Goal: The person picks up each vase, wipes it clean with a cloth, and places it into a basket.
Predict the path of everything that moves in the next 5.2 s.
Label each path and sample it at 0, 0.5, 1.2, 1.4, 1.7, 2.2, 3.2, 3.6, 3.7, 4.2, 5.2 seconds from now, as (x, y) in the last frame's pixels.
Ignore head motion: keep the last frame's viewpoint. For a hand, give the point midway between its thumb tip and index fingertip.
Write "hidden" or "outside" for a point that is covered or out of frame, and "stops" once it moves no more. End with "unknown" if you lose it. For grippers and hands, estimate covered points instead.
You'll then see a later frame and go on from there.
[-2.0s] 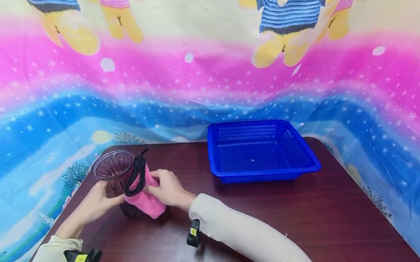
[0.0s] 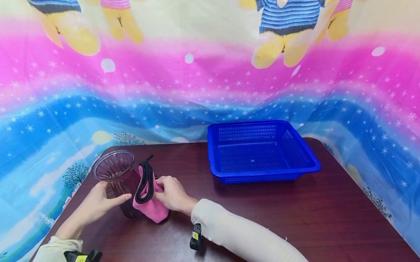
pink cloth with black trim: (149, 195) (152, 198) (152, 198) (152, 198) (152, 198) (152, 198) (154, 200) (154, 199) (154, 200) (151, 197) (143, 184)
right hand: (155, 195) (158, 197) (155, 197) (155, 196) (155, 196) (156, 196) (158, 198) (157, 198) (157, 197) (154, 193) (144, 178)

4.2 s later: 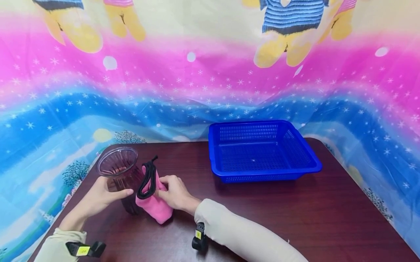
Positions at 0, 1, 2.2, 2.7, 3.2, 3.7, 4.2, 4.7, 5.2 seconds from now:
pink cloth with black trim: (152, 195) (144, 183) (155, 192) (156, 195) (155, 195) (154, 194) (148, 188) (144, 183) (146, 187)
right hand: (155, 191) (145, 177) (156, 190) (157, 192) (156, 191) (155, 190) (150, 183) (146, 178) (148, 180)

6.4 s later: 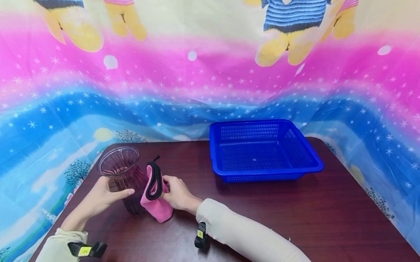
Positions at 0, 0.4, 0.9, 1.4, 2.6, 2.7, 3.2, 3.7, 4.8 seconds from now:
pink cloth with black trim: (156, 195) (155, 195) (154, 194) (150, 189) (149, 189) (150, 190) (154, 193) stops
right hand: (158, 190) (158, 191) (155, 188) (150, 181) (150, 183) (151, 184) (155, 189) stops

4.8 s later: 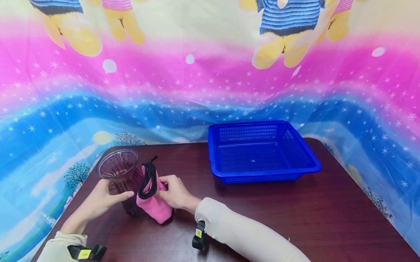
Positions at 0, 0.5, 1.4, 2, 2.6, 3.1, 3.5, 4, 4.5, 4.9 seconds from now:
pink cloth with black trim: (152, 195) (148, 190) (143, 185) (147, 190) (152, 194) stops
right hand: (154, 191) (150, 186) (144, 179) (148, 183) (153, 187) (155, 192) (158, 196) (159, 196) (156, 194) (155, 192)

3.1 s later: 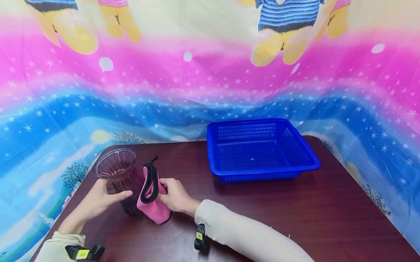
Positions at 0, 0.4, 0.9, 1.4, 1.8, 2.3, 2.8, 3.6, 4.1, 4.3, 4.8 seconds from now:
pink cloth with black trim: (152, 196) (153, 197) (153, 198) (153, 198) (150, 197) (146, 193) (142, 188) (139, 185) (140, 186) (143, 190) (148, 193)
right hand: (154, 192) (156, 195) (157, 196) (154, 194) (153, 191) (149, 185) (145, 181) (140, 178) (142, 180) (144, 182) (150, 192)

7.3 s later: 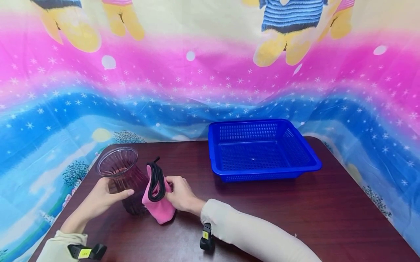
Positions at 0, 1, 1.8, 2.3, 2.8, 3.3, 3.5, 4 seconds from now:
pink cloth with black trim: (157, 195) (166, 196) (173, 195) (178, 197) (183, 198) (189, 201) (191, 202) (197, 203)
right hand: (163, 192) (167, 191) (174, 189) (180, 190) (186, 194) (191, 199) (193, 200) (201, 201)

